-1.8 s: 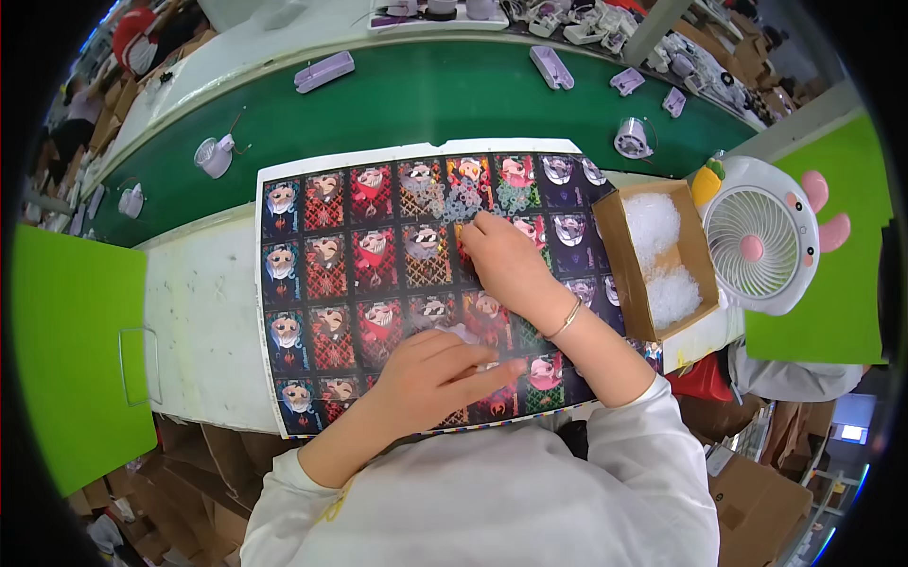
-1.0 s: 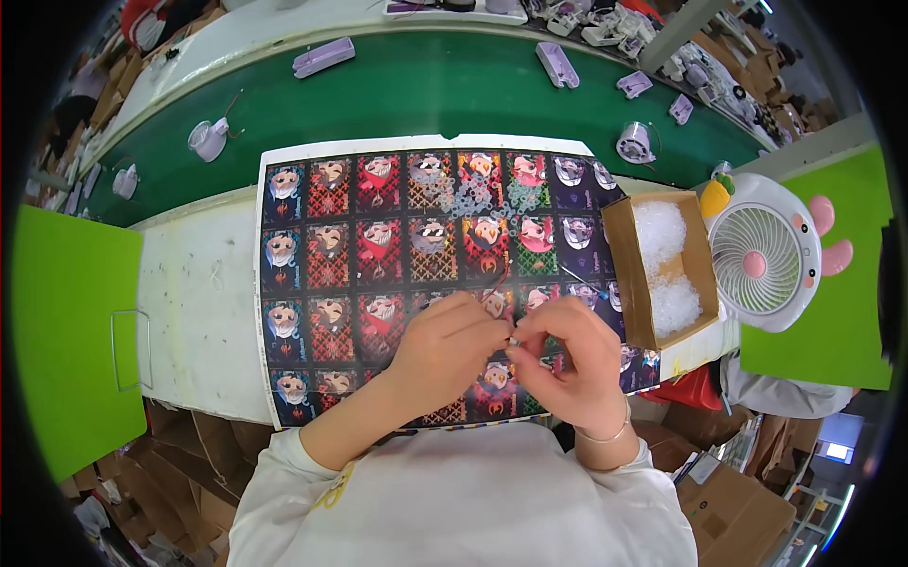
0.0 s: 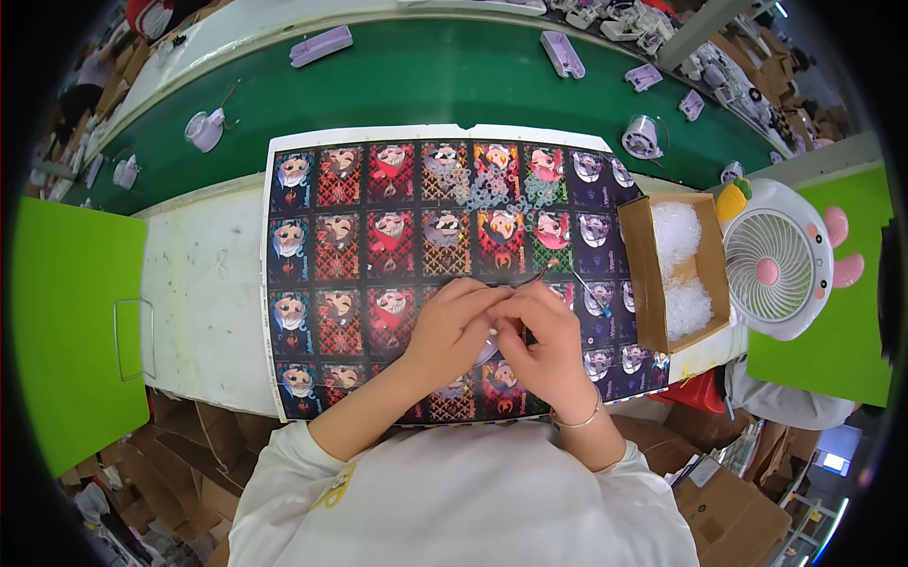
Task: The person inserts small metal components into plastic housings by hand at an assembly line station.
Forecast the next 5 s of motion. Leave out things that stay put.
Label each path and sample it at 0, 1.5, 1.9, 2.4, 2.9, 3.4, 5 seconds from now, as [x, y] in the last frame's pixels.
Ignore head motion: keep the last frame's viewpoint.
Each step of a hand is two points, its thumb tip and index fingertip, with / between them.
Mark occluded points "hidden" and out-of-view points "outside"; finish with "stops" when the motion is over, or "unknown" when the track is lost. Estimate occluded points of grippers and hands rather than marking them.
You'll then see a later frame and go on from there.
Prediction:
lilac round plastic housing with wires: [487, 342] [499, 338] [470, 340] [350, 228] [251, 128] stops
lilac round plastic housing with wires: [641, 136] [641, 136] [641, 136] [609, 118] [495, 145] [443, 322] hidden
left hand: [484, 321]/[504, 291] [489, 304]/[503, 283] [461, 301]/[478, 284] [360, 94]/[359, 87] [397, 194]/[434, 187] [459, 325]/[468, 310] [481, 330]/[488, 316]
right hand: [505, 323]/[495, 312] [532, 303]/[516, 289] [583, 284]/[569, 269] [593, 131]/[606, 112] [499, 192]/[533, 129] [532, 234]/[537, 227] [544, 323]/[551, 325]

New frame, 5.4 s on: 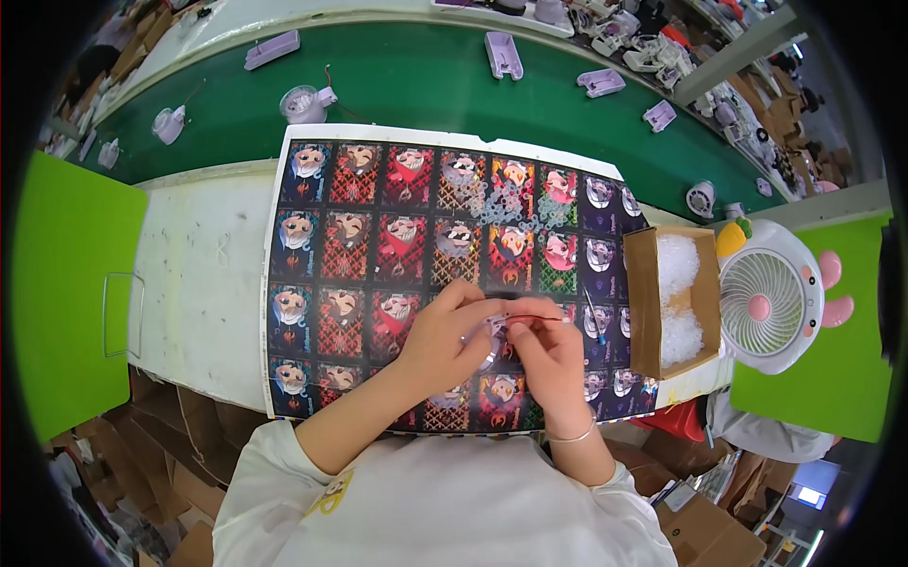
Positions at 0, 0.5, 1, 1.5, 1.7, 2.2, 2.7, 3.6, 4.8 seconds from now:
lilac round plastic housing with wires: [485, 340] [486, 338] [484, 340] [494, 337] [492, 339] [483, 345] [478, 370] hidden [485, 342]
left hand: [481, 332]/[500, 304] [477, 333]/[503, 305] [481, 329]/[504, 301] [483, 320]/[504, 295] [482, 321]/[502, 300] [469, 322]/[491, 305] [472, 358]/[482, 346] [486, 338]/[503, 324] [468, 325]/[491, 297]
right hand: [515, 325]/[508, 311] [567, 309]/[571, 297] [507, 348]/[510, 338] [518, 336]/[512, 316] [527, 320]/[515, 312] [490, 368]/[495, 337] [529, 253]/[535, 250] [538, 357]/[542, 348] [565, 295]/[568, 290]

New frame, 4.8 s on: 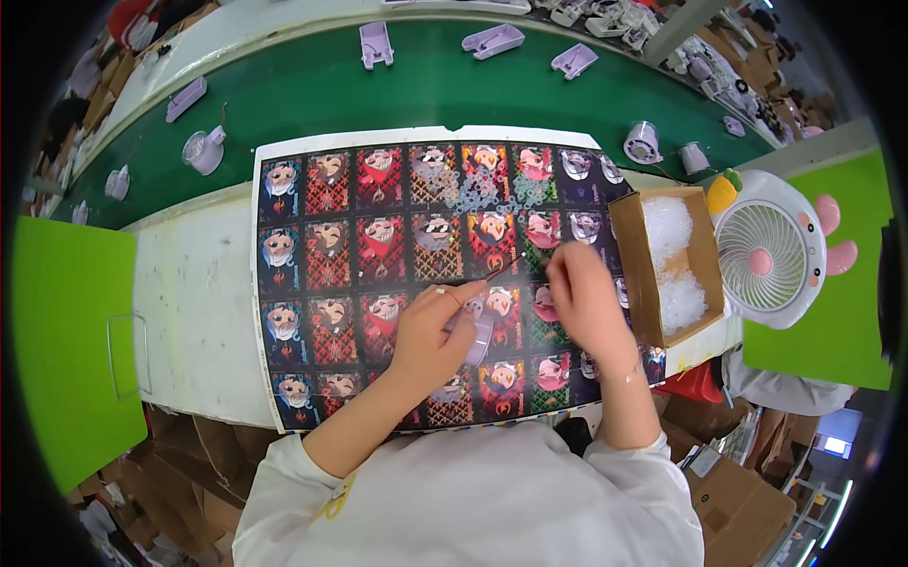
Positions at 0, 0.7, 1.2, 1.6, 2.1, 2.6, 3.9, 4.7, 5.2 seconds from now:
lilac round plastic housing with wires: [475, 332] [479, 334] [473, 340] [387, 238] [289, 117] stops
lilac round plastic housing with wires: [643, 142] [643, 142] [643, 142] [621, 121] [598, 100] [449, 346] hidden [474, 333] [470, 329]
left hand: [461, 316]/[480, 285] [469, 307]/[477, 282] [453, 311]/[467, 295] [380, 109]/[379, 99] [436, 127]/[448, 114] [459, 352]/[459, 310] [493, 357]/[503, 331] [476, 328]/[492, 293] [473, 322]/[496, 291]
right hand: [555, 273]/[558, 268] [495, 322]/[496, 310] [542, 303]/[537, 297] [599, 137]/[608, 135] [581, 125]/[602, 95] [535, 239]/[535, 233] [520, 352]/[524, 345] [495, 325]/[485, 312] [576, 277]/[579, 273]

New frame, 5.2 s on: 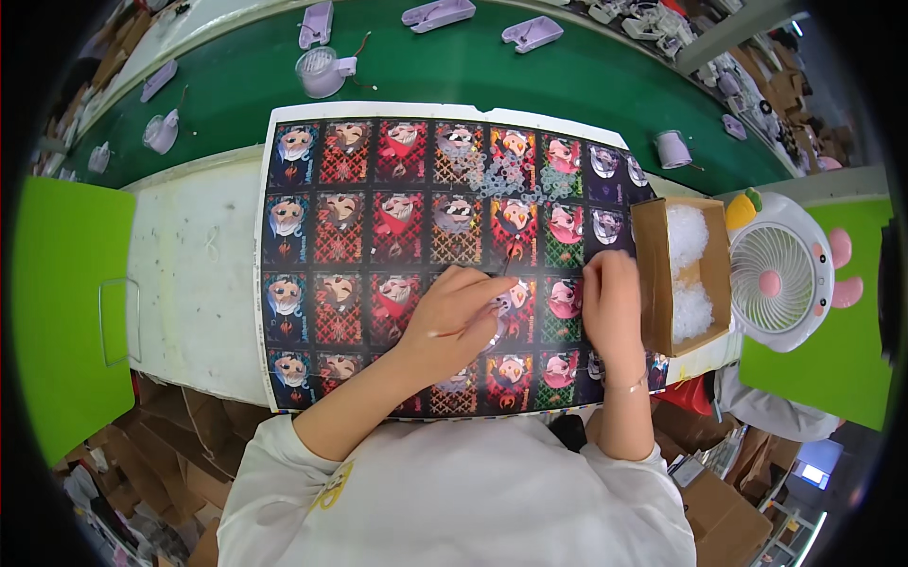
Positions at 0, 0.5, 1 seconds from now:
lilac round plastic housing with wires: [491, 323] [496, 319] [504, 309]
right hand: [591, 276]/[595, 272] [517, 324]/[515, 311] [533, 302]/[521, 292]

